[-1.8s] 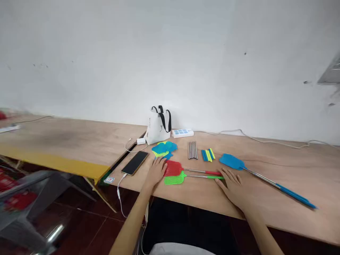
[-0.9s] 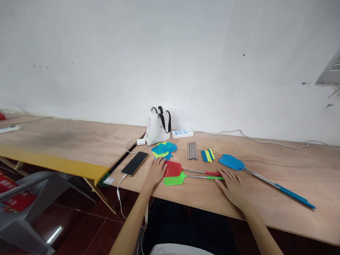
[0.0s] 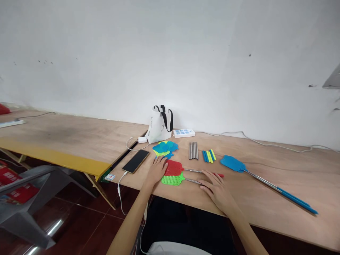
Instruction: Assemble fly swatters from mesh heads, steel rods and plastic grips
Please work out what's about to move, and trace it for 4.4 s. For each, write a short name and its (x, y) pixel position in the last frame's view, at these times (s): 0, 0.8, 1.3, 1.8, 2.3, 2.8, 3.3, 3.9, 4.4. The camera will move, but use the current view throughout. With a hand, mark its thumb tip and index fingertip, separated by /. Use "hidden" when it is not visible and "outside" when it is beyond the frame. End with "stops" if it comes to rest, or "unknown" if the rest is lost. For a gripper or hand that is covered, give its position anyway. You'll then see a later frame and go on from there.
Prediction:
red telescopic fly swatter: (191, 170) (191, 170) (195, 167) (203, 170) (186, 173) (168, 169) (172, 168) (192, 177) (194, 175)
left hand: (167, 163)/(169, 159) (174, 170)/(171, 160) (165, 155)/(168, 156) (191, 165)/(196, 170) (181, 160)/(184, 171) (133, 143)/(137, 148) (139, 147)/(147, 155) (191, 170)/(199, 187) (196, 170)/(204, 180)
right hand: (202, 186)/(198, 181) (200, 176)/(196, 171) (200, 168)/(199, 170) (207, 176)/(204, 180) (192, 183)/(191, 195) (204, 193)/(212, 207) (214, 187)/(218, 199) (195, 183)/(192, 192) (198, 182)/(196, 193)

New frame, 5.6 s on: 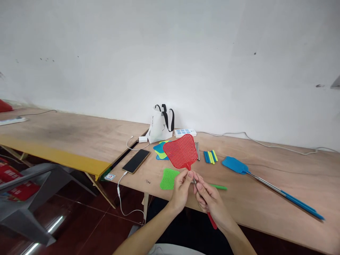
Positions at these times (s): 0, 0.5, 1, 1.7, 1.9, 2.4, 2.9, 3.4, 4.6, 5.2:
red telescopic fly swatter: (194, 180) (162, 175) (167, 177) (193, 180) (193, 180) (178, 167) (186, 167) (190, 175) (199, 171) (193, 171)
left hand: (193, 171)/(197, 182) (136, 141)/(140, 148) (150, 146)/(153, 154) (192, 171)/(197, 182) (192, 172)/(196, 183) (138, 145)/(143, 149) (139, 147)/(144, 153) (177, 169)/(185, 171) (211, 199)/(207, 210) (208, 206)/(200, 211)
right hand: (196, 183)/(195, 194) (195, 211)/(200, 227) (203, 230)/(207, 249) (194, 182)/(192, 190) (194, 182)/(192, 191) (224, 190)/(224, 194) (237, 183)/(235, 187) (209, 181)/(206, 186) (211, 175)/(207, 175) (200, 181)/(198, 185)

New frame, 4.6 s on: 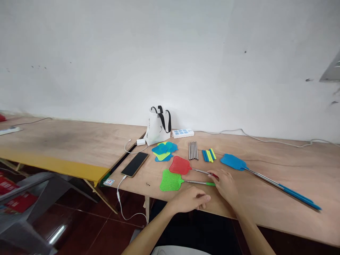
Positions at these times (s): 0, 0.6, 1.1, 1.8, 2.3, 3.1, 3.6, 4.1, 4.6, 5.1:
green telescopic fly swatter: (191, 182) (191, 182) (198, 173) (195, 176) (181, 164) (178, 170) (179, 172) (184, 178) (189, 177) (189, 175)
left hand: (212, 197)/(208, 209) (209, 205)/(201, 210) (210, 210)/(207, 214) (194, 168)/(201, 175) (153, 151)/(157, 155) (129, 155)/(141, 161) (152, 160)/(162, 167) (180, 175)/(190, 185) (186, 172)/(198, 180) (186, 167)/(197, 172)
right hand: (211, 174)/(207, 173) (200, 180)/(199, 184) (209, 178)/(207, 178) (200, 179)/(193, 181) (223, 179)/(223, 186) (235, 185)/(239, 192) (217, 181)/(215, 184) (192, 183)/(185, 183) (196, 182)/(190, 179) (196, 180)/(192, 184)

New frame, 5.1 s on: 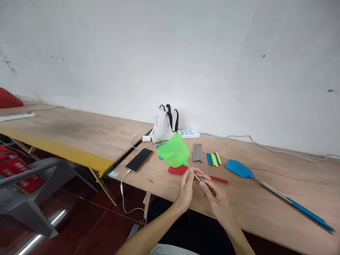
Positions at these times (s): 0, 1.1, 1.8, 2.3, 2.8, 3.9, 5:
green telescopic fly swatter: (197, 177) (194, 177) (182, 167) (188, 168) (189, 168) (197, 184) (202, 180)
left hand: (192, 168)/(202, 174) (187, 167)/(194, 179) (124, 142)/(133, 152) (131, 143)/(141, 155) (150, 150)/(158, 159) (195, 179)/(207, 181) (200, 173)/(208, 178)
right hand: (201, 183)/(195, 186) (204, 184)/(199, 188) (250, 192)/(254, 202) (256, 193)/(258, 200) (244, 187)/(242, 191) (203, 186)/(197, 188) (208, 181)/(207, 193)

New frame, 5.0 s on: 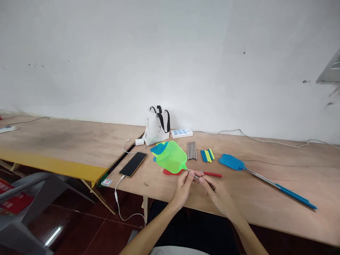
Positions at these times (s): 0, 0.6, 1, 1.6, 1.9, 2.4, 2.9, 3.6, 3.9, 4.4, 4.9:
green telescopic fly swatter: (195, 178) (195, 177) (188, 173) (181, 168) (182, 168) (182, 168) (183, 168) (184, 168) (177, 168) (175, 172) (189, 183)
left hand: (193, 171)/(201, 175) (194, 173)/(203, 181) (176, 162)/(184, 172) (127, 148)/(136, 158) (127, 148)/(137, 157) (125, 151)/(137, 153) (124, 152)/(136, 152) (128, 151)/(140, 159) (134, 156)/(148, 161) (157, 168)/(172, 171) (192, 180)/(206, 178)
right hand: (201, 178)/(201, 190) (199, 182)/(194, 183) (203, 181)/(202, 187) (237, 183)/(242, 191) (240, 185)/(246, 192) (243, 185)/(244, 190) (244, 185)/(247, 191) (246, 186)/(249, 192) (236, 184)/(238, 189) (212, 182)/(207, 181) (199, 186)/(193, 188)

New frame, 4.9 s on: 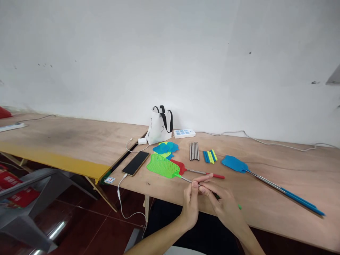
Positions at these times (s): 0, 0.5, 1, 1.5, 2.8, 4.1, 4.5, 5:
green telescopic fly swatter: (191, 183) (196, 178) (199, 180) (200, 180) (193, 180) stops
left hand: (195, 180)/(209, 179) (192, 171)/(202, 175) (196, 176)/(207, 178) (204, 181)/(206, 192) (198, 181)/(196, 187) stops
right hand: (202, 187)/(195, 188) (203, 181)/(199, 187) (201, 182)/(195, 182) (203, 183)/(202, 183) (204, 181)/(199, 178) (211, 182)/(207, 175) stops

